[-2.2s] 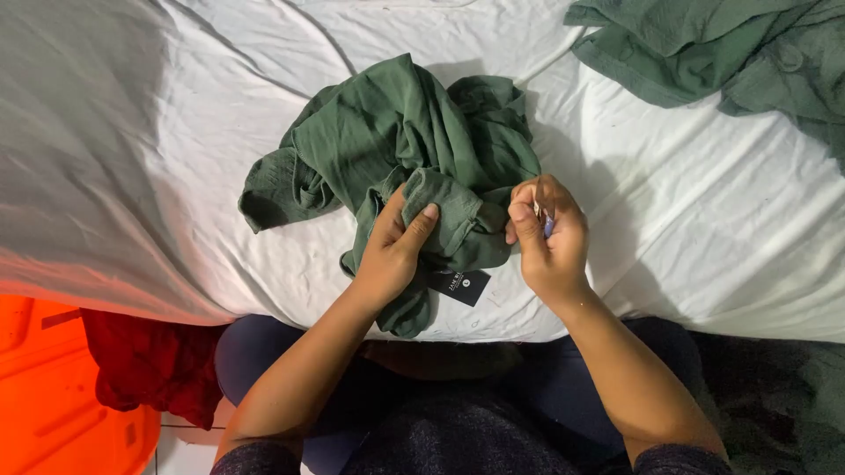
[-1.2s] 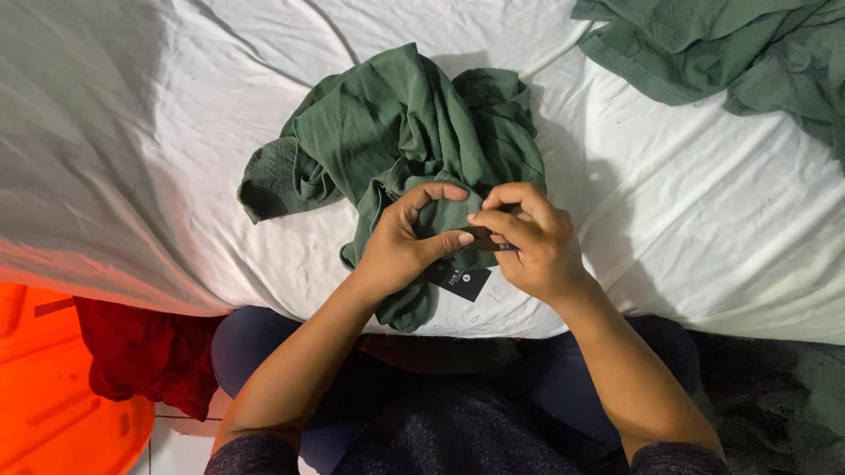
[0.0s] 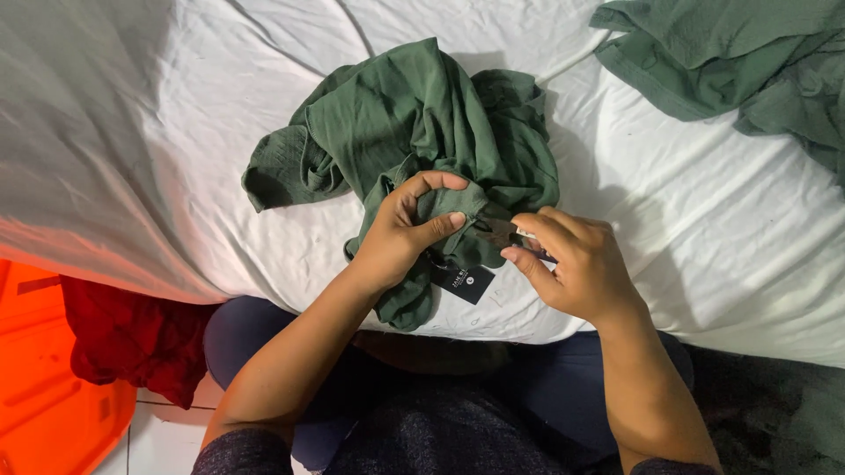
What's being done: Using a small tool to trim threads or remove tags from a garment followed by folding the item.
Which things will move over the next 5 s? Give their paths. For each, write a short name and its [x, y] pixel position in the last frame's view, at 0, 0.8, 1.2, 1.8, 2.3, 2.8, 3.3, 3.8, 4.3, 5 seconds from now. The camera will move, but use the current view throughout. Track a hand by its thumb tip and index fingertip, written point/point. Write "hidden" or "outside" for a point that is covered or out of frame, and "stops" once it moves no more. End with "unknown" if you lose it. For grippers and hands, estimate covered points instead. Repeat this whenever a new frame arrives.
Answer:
green shirt with black hang tag: [412, 153] [413, 153] [410, 154] [409, 153] [411, 151] [417, 151] [420, 146] [419, 148] [425, 149] [431, 162]
purple-handled thread snips: [515, 237] [502, 239] [487, 235] [531, 232] [511, 225] [525, 228] [500, 264] [489, 251] [534, 225] [564, 209]
left hand: [461, 216]/[461, 184] [464, 221]/[465, 189] [467, 227]/[467, 190] [465, 219]/[464, 187] [474, 225]/[475, 204] [466, 216]/[469, 216] [457, 207]/[460, 215] [462, 210]/[464, 219] [430, 193]/[437, 205] [280, 183]/[278, 218]
right hand: [504, 248]/[511, 224] [495, 250]/[497, 228] [486, 243]/[485, 235] [500, 246]/[508, 217] [488, 218]/[493, 215] [502, 226]/[500, 219] [506, 251]/[481, 271] [493, 232]/[467, 252] [544, 213]/[509, 221] [542, 202]/[543, 193]

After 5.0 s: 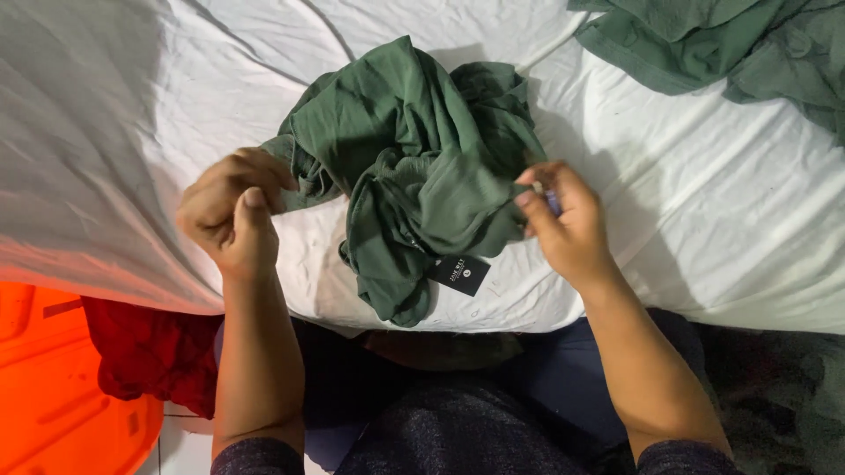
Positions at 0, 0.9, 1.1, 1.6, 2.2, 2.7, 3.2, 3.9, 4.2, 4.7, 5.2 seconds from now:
green shirt with black hang tag: [412, 161] [404, 163] [404, 161] [401, 163] [397, 172] [395, 169] [391, 180] [404, 183] [424, 210] [409, 189] [409, 191]
purple-handled thread snips: [545, 195] [545, 191] [544, 192] [520, 220] [533, 193] [530, 201] [526, 209] [565, 190] [631, 242] [537, 235] [538, 258]
left hand: [261, 191]/[265, 225] [454, 223]/[468, 214] [438, 221]/[451, 194] [432, 215]/[435, 203] [359, 177]/[368, 178] [320, 173]/[340, 182] [314, 186]/[334, 189] [397, 242]/[381, 239] [342, 200]/[319, 224] [333, 210]/[331, 217] [330, 215]/[340, 204]
right hand: [524, 190]/[524, 181] [512, 200]/[505, 195] [507, 213]/[510, 195] [471, 237]/[485, 205] [504, 195]/[514, 187] [501, 193]/[509, 186] [511, 199]/[510, 195] [550, 171]/[557, 164] [615, 201]/[618, 222] [513, 219]/[529, 219] [524, 238]/[519, 225]

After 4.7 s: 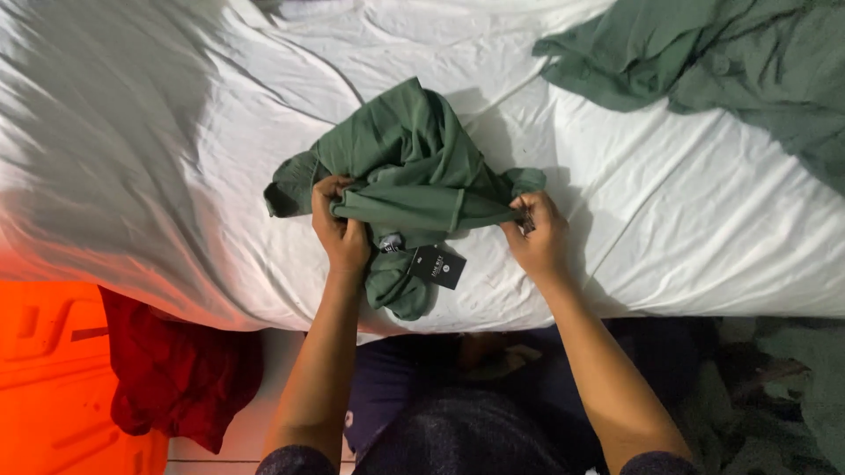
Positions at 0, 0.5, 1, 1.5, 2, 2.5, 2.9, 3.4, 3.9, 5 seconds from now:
green shirt with black hang tag: [409, 182] [410, 184] [417, 176] [446, 195] [418, 184] [444, 194] [466, 165] [488, 123] [424, 101] [426, 117]
purple-handled thread snips: [524, 223] [527, 243] [596, 208] [663, 259] [485, 263] [662, 203] [700, 135] [795, 17] hidden [475, 151]
left hand: [346, 197]/[344, 203] [344, 198]/[352, 194] [358, 196]/[346, 211] [322, 240]/[316, 206] [432, 317]/[454, 252] [396, 237]/[376, 195] [275, 129]/[282, 127] [286, 133]/[278, 133] [371, 183]/[337, 137] [343, 160]/[348, 166]
right hand: [502, 211]/[516, 209] [514, 229]/[507, 215] [589, 182]/[575, 174] [654, 226]/[651, 208] [466, 284]/[462, 220] [627, 198]/[634, 194] [661, 151]/[660, 122] outside [510, 163]/[541, 127] [440, 161]/[437, 153]

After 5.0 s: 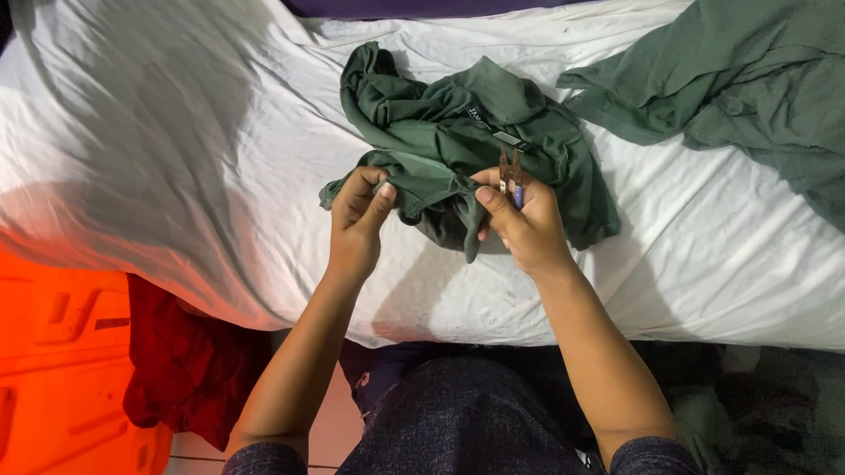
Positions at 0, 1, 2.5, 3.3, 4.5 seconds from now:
green shirt with black hang tag: [469, 148] [458, 151] [462, 154] [467, 148] [492, 149]
purple-handled thread snips: [511, 181] [545, 201] [552, 213] [548, 202] hidden
left hand: [390, 182]/[393, 187] [399, 179]/[407, 191] [464, 215]/[466, 216] [469, 213]/[468, 201] [408, 227]/[390, 168]
right hand: [478, 187]/[474, 180] [511, 187]/[524, 174] [524, 198]/[512, 211] [518, 189]/[514, 196] [478, 159]/[502, 156]

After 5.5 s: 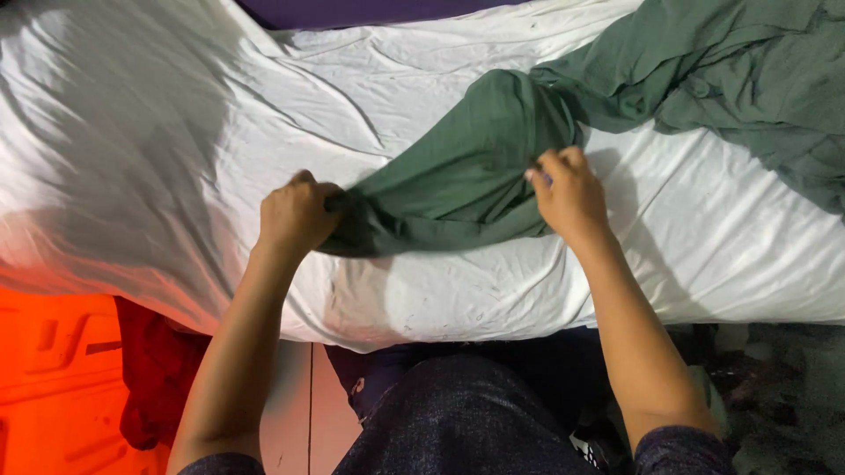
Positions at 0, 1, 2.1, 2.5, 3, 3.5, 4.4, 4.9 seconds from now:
green shirt with black hang tag: [469, 172] [434, 203] [433, 181] [440, 186] [435, 180] [430, 199] [426, 187] [434, 196]
purple-handled thread snips: [545, 177] [615, 168] [554, 108] [489, 192] [653, 186] [478, 226] [535, 140] [488, 229]
left hand: [339, 213]/[338, 195] [286, 191]/[287, 157] [431, 302]/[438, 309] [415, 200]/[409, 164] [282, 120]/[294, 126] [393, 212]/[380, 175] [341, 98]/[340, 90] [383, 187]/[368, 159]
right hand: [531, 177]/[541, 167] [567, 188]/[581, 179] [535, 99]/[533, 102] [455, 208]/[490, 187] [613, 192]/[621, 180] [454, 229]/[466, 206] [505, 129]/[530, 104] [478, 237]/[475, 223]

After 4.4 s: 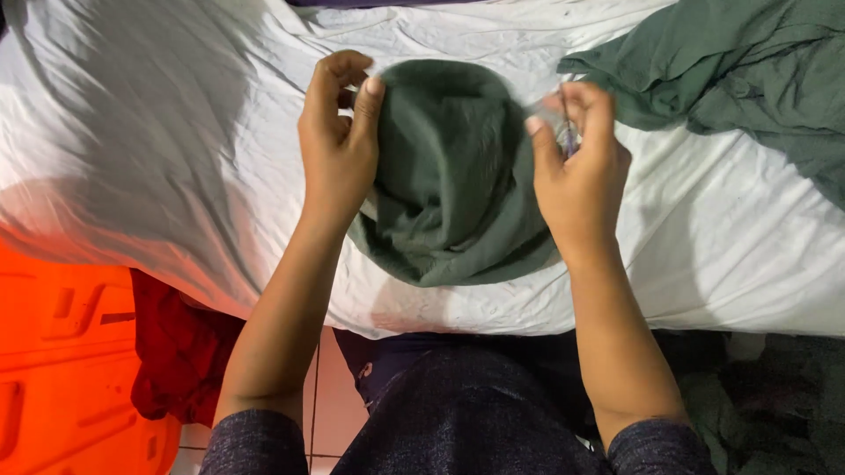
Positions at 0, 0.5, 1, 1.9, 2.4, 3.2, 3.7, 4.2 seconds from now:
green shirt with black hang tag: [452, 175] [454, 186] [463, 185] [468, 194] [457, 183] [462, 187] stops
purple-handled thread snips: [568, 132] [506, 222] [599, 217] [600, 150] [507, 200] [597, 151] [519, 182] [501, 204]
left hand: [371, 78]/[369, 69] [403, 173]/[389, 144] [332, 158]/[329, 160] [406, 162]/[404, 159] [410, 193]/[382, 155] [380, 163]/[379, 169] [387, 167]/[383, 158] [412, 173]/[420, 185]
right hand: [536, 119]/[566, 94] [495, 230]/[494, 215] [579, 216]/[586, 213] [546, 138]/[563, 150] [495, 207]/[499, 192] [561, 146]/[564, 153] [489, 184]/[491, 186] [459, 218]/[496, 191]

